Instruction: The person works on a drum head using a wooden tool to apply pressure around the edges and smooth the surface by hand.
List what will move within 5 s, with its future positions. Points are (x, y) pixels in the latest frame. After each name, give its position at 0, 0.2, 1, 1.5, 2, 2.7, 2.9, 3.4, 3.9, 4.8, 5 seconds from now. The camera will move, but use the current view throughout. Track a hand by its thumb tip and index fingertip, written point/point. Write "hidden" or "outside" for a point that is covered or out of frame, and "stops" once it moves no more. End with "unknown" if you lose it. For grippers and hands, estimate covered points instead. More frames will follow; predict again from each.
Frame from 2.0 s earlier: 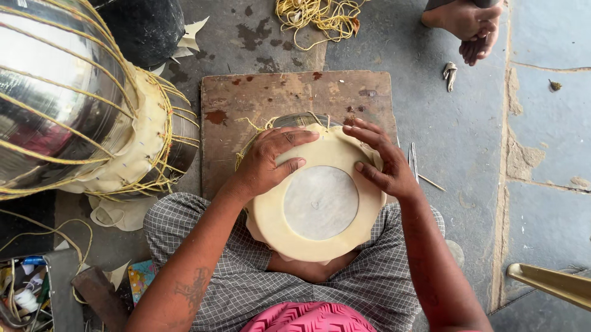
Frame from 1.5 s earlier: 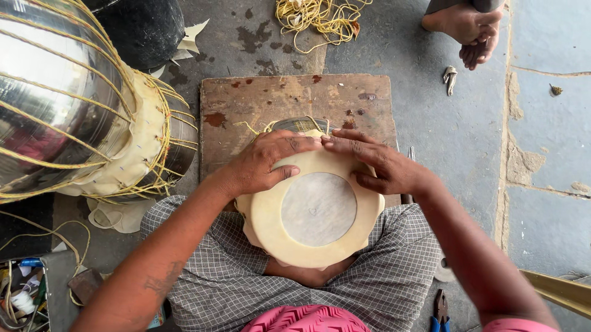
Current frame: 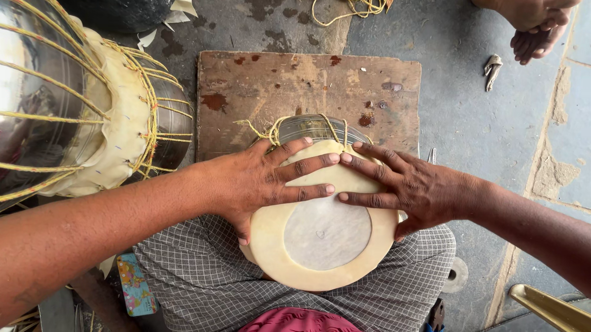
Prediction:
small drum with cream skin head: (323, 216) (324, 212) (309, 177) (310, 167) (306, 166) (308, 161) (306, 164) (304, 165) stops
thin golden-brown pointed stick tool: hidden hidden hidden hidden hidden hidden hidden (422, 191) (334, 306) (347, 301) (430, 238)
left hand: (234, 254)/(332, 193) (237, 246)/(330, 182) (240, 172)/(262, 119) (238, 167)/(234, 146) (293, 226)/(252, 174) (309, 227)/(259, 178) (307, 228)/(257, 177) (304, 231)/(256, 179) (302, 231)/(253, 179) stops
right hand: (399, 252)/(328, 200) (399, 241)/(327, 188) (381, 188)/(377, 119) (385, 174)/(397, 157) (334, 224)/(368, 184) (348, 208)/(385, 171) (382, 169)/(390, 162) (397, 164)/(399, 170) (313, 242)/(323, 238) (318, 238)/(326, 235) (394, 178)/(397, 179)

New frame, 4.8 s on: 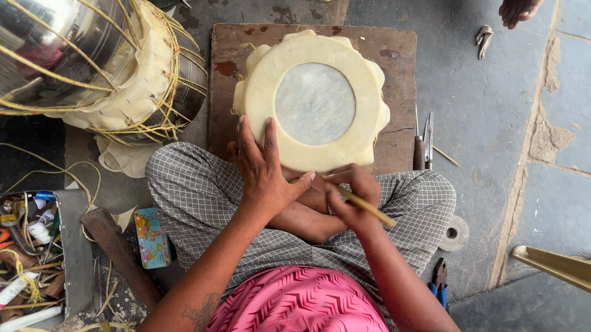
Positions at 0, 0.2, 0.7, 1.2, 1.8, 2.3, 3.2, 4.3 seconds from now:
thin golden-brown pointed stick tool: (360, 203) (435, 146) (393, 137) (388, 138) (388, 138) (388, 138) (388, 138) hidden
left hand: (313, 178)/(269, 120) (312, 176)/(268, 117) (270, 166)/(260, 88) (266, 164)/(263, 86) (243, 102)/(231, 73) (257, 123)/(239, 93) (256, 125)/(240, 100) (318, 178)/(274, 111)
right hand: (329, 182)/(337, 178) (400, 130)/(402, 133) (385, 153)/(398, 139) (383, 97)/(393, 79) (348, 151)/(385, 134) (350, 149)/(386, 132) (365, 141)/(402, 109) (316, 175)/(357, 114)

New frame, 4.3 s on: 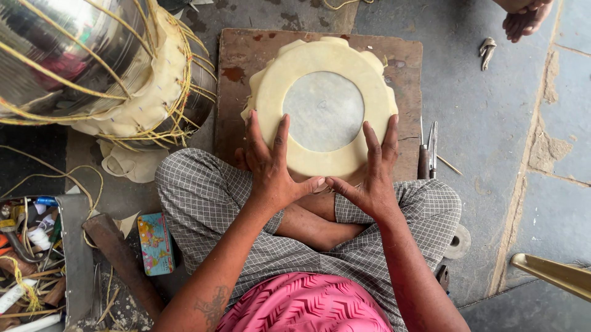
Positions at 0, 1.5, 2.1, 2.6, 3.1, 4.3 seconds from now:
thin golden-brown pointed stick tool: hidden (362, 211) (363, 211) (401, 192) (394, 193) (391, 192)
left hand: (325, 184)/(284, 117) (320, 183)/(283, 118) (320, 181)/(282, 116) (306, 174)/(284, 97) (293, 176)/(279, 96) (294, 178)/(278, 97)
right hand: (324, 181)/(366, 122) (330, 189)/(338, 182) (328, 189)/(337, 186) (363, 172)/(372, 170) (355, 171)/(365, 169) (351, 170)/(360, 169)

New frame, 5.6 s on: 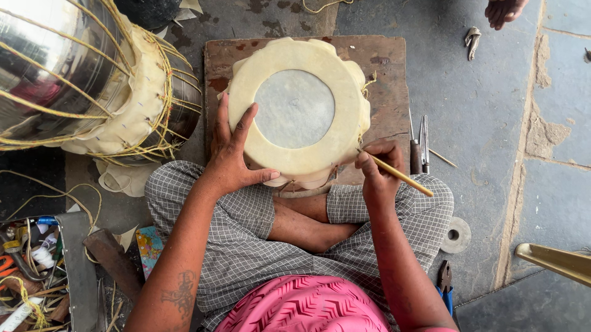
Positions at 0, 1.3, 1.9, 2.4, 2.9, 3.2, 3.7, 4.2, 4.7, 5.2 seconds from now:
small drum with cream skin head: (295, 113) (299, 116) (298, 119) (295, 118) (297, 118) (298, 119) (308, 117) (311, 119) stops
thin golden-brown pointed stick tool: (396, 172) (417, 112) (429, 157) (363, 202) (360, 203) (363, 201) (418, 132) (416, 183) (378, 201) (378, 201)
left hand: (279, 183)/(255, 107) (280, 183)/(256, 105) (294, 183)/(255, 116) (296, 184)/(255, 119) (297, 186)/(256, 119) (298, 185)/(257, 119) (335, 212)/(288, 156) (319, 218)/(276, 165) (305, 186)/(251, 119) (304, 187)/(251, 121)
right hand: (360, 155)/(369, 156) (399, 112)/(405, 113) (391, 138)/(400, 140) (329, 178)/(340, 178) (327, 178)/(338, 179) (329, 179)/(339, 178) (388, 120)/(393, 117) (379, 156)/(391, 157) (347, 177)/(355, 177) (348, 176)/(356, 176)

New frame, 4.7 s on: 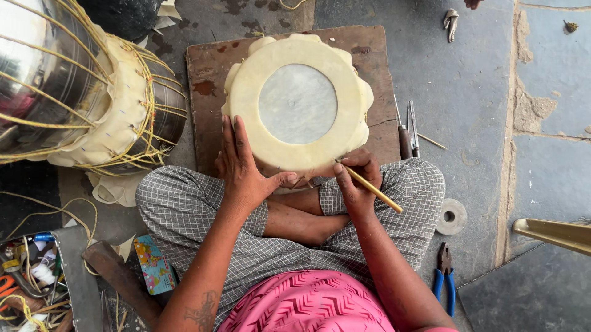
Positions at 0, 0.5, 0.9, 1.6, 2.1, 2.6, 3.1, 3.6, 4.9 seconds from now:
thin golden-brown pointed stick tool: (369, 186) (370, 186) (368, 186) (390, 170) (389, 164) (380, 187) (355, 195) (359, 191) hidden
left hand: (297, 179)/(237, 118) (296, 180)/(237, 120) (296, 180)/(237, 119) (296, 180)/(236, 120) (294, 180)/(235, 119) (303, 178)/(237, 125) (308, 180)/(243, 129) (308, 179)/(242, 129) (311, 183)/(293, 159)
right hand: (337, 166)/(346, 165) (338, 165)/(346, 164) (337, 165)/(346, 165) (357, 150)/(365, 150) (352, 146)/(362, 146) (344, 162)/(355, 162) (322, 172)/(335, 171) (322, 173)/(336, 172) (377, 127)/(383, 125)

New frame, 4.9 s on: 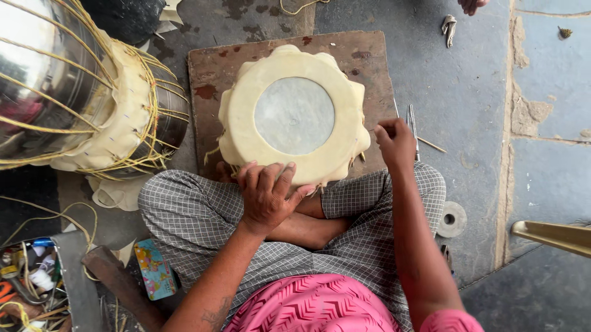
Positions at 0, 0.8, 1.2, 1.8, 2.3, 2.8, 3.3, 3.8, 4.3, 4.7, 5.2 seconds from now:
small drum with cream skin head: (294, 120) (291, 127) (293, 129) (293, 133) (293, 130) (289, 130) (290, 132) (287, 130) (288, 131) (286, 127) (285, 125)
left hand: (311, 190)/(293, 166) (312, 190)/(298, 173) (231, 133)/(210, 112) (236, 149)/(221, 129) (292, 192)/(237, 137) (281, 189)/(220, 134) (267, 181)/(207, 135) (299, 203)/(237, 135) (303, 201)/(241, 133) (300, 194)/(236, 132) (297, 196)/(236, 132)
right hand: (376, 132)/(382, 130) (347, 156)/(369, 128) (350, 159)/(372, 131) (348, 162)/(373, 128) (336, 172)/(368, 117) (336, 171)/(370, 118) (339, 172)/(372, 120) (311, 202)/(340, 130) (304, 199)/(336, 129) (359, 147)/(365, 133) (390, 129)/(396, 132)

